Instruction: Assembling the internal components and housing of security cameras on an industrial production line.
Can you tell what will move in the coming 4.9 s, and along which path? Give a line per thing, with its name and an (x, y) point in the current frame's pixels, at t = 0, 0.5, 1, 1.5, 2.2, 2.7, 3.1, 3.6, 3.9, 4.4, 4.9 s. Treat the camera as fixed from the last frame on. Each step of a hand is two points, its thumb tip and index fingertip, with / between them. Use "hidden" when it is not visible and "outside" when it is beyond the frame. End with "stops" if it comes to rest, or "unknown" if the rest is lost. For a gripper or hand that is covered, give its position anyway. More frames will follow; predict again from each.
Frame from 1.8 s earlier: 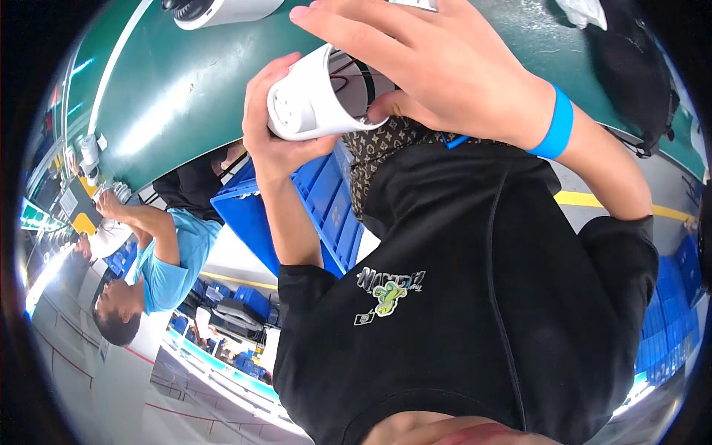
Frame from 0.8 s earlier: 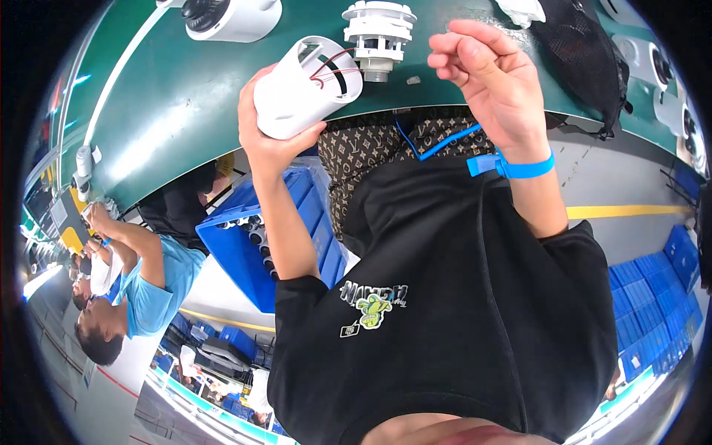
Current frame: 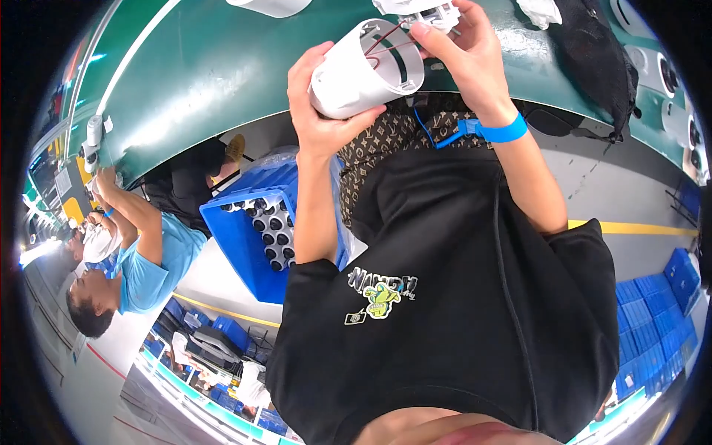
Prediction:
white cylindrical camera housing: (365, 69) (371, 73) (386, 82) (367, 114) (401, 80) (417, 74) (398, 74) (357, 76) (358, 78) (375, 65) (370, 63)
white round internal module with wires: (421, 11) (448, 29) (436, 20) (325, 74) (429, 3) (468, 21) (448, 36) (378, 66) (373, 65) (431, 46) (425, 49)
left hand: (385, 109)/(323, 56) (411, 110)/(323, 32) (410, 108)/(332, 49) (393, 137)/(363, 59) (400, 119)/(371, 44) (424, 110)/(373, 50) (416, 94)/(343, 58) (407, 95)/(320, 62) (406, 96)/(319, 63) (399, 75)/(326, 58) unknown
right hand: (412, 28)/(425, 4) (407, 28)/outside (431, 41)/outside (360, 95)/outside (435, 15)/outside (461, 70)/(524, 19) (435, 93)/(506, 28) (361, 91)/(462, 6) (365, 94)/(460, 9) (431, 90)/(490, 22) (438, 80)/(480, 12)

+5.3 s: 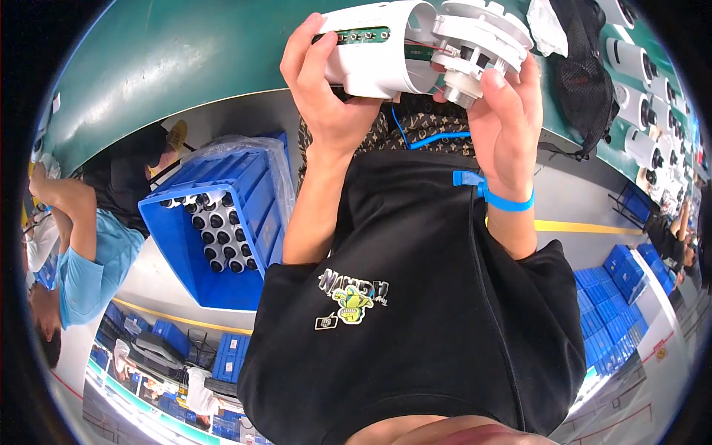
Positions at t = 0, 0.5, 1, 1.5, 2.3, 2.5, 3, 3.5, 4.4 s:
white cylindrical camera housing: (376, 49) (397, 70) (388, 70) (391, 74) (395, 87) (399, 86) (407, 88) (400, 83) (402, 79)
white round internal module with wires: (476, 47) (486, 47) (475, 49) (469, 73) (448, 115) (451, 114) (459, 121) (463, 98) (463, 88)
left hand: (386, 64)/(333, 33) (411, 94)/(361, 48) (404, 87)/(352, 50) (424, 99)/(354, 57) (392, 112)/(375, 43) (388, 105)/(376, 52) (398, 99)/(375, 59) (395, 91)/(372, 49) (388, 78)/(363, 59)
right hand: (492, 73)/(498, 29) (446, 81)/(556, 49) (457, 98)/(515, 8) (466, 125)/(508, 14) (437, 157)/(460, 81) (427, 158)/(457, 81) (440, 161)/(474, 88) (445, 145)/(474, 58) (441, 140)/(478, 48)

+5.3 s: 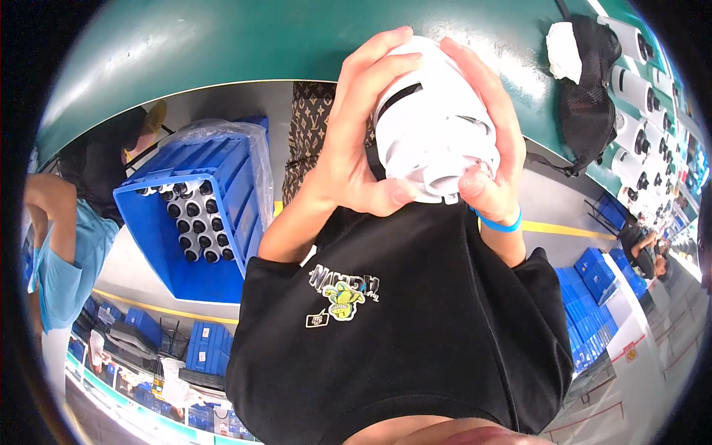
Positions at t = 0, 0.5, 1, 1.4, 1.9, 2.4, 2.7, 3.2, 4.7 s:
white cylindrical camera housing: (428, 106) (447, 139) (460, 148) (489, 169) (468, 149) (508, 160) (483, 129) (500, 42) (487, 62)
white round internal module with wires: (441, 161) (436, 182) (419, 157) (453, 168) (462, 105) (550, 93) (513, 77) (500, 35) (488, 65)
left hand: (421, 215)/(415, 61) (447, 227)/(417, 89) (490, 242)/(398, 41) (483, 208)/(535, 143) (487, 174)/(518, 89) (526, 201)/(612, 165) (487, 149)/(543, 93) (489, 105)/(551, 46) unknown
right hand: (450, 187)/(460, 55) (429, 208)/(462, 97) (429, 182)/(490, 95) (430, 192)/(493, 113) (438, 181)/(430, 95) (551, 134)/(448, 84) (537, 101)/(422, 67) (511, 36)/(469, 0) (521, 88)/(487, 19)

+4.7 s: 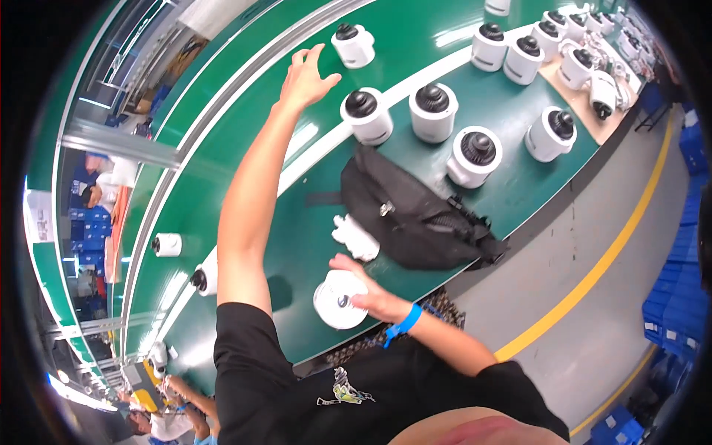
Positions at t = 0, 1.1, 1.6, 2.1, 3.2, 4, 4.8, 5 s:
white cylindrical camera housing: (342, 299) (386, 329) (331, 311) (305, 346) (305, 332) (248, 158) (231, 164) (234, 158)
white round internal module with wires: (344, 299) (423, 293) (349, 267) (281, 315) (295, 321) hidden hidden hidden
white camera with black dome: (353, 46) (272, 278) (268, 273) stops
left hand: (337, 76)/(317, 44) (284, 272)/(252, 253) (247, 353)/(208, 294) (266, 333)/(277, 311) (316, 351)/(283, 306) (258, 145)/(247, 136) (236, 136)/(235, 132) (243, 134)/(244, 133)
right hand: (353, 302)/(338, 258) (433, 267)/(331, 282) (366, 268)/(326, 274) (329, 380)/(316, 299) (334, 344)/(312, 289) (374, 303)/(363, 271) stops

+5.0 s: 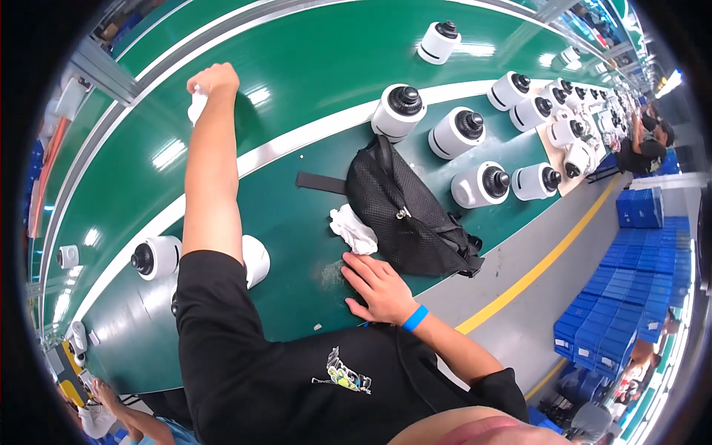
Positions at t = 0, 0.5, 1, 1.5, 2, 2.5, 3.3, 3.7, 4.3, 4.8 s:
white cylindrical camera housing: (198, 106) (209, 101) (122, 177) stops
left hand: (219, 80)/(219, 80) (217, 74)/(199, 58) (345, 320)/(342, 317) (311, 321)/(309, 320) (306, 314)/(306, 314) (297, 316)/(297, 315) (303, 309)/(304, 310) (305, 308)/(305, 311) (305, 309)/(304, 311) (310, 316)/(300, 310)
right hand: (351, 300)/(346, 269) (359, 289)/(356, 258) (399, 280)/(396, 275) (456, 179)/(509, 164) (423, 235)/(425, 227) (489, 205)/(490, 206) (504, 246)/(503, 235) (512, 306)/(509, 293) (571, 344)/(569, 339) (521, 286)/(523, 275)

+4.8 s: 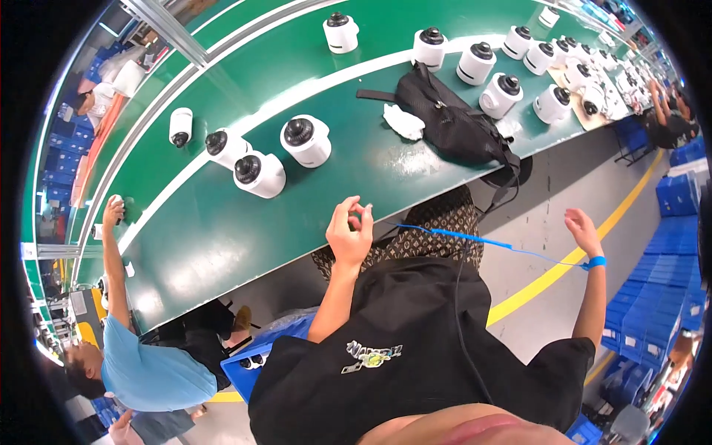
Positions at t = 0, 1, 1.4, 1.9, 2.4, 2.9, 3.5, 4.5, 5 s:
white camera with black dome: (340, 32) (323, 92) (344, 105) (332, 114) stops
white internal module with circuit boards: hidden hidden hidden (603, 115) (596, 110) (593, 105) (598, 107) (614, 87) (613, 81)
left hand: (364, 209)/(356, 199) (333, 85)/(311, 63) (356, 101)/(341, 64) (493, 62)/(506, 49) (581, 64)/(587, 53) (577, 85)/(583, 68) (578, 78)/(580, 65) (600, 37)/(607, 24) unknown
right hand: (566, 221)/(567, 211) (519, 261)/(517, 260) (550, 227)/(550, 220) (616, 150)/(621, 153) (588, 104)/(602, 117) (582, 101)/(597, 109) (584, 105)/(601, 109) (601, 82)/(622, 96) (596, 80)/(618, 88)

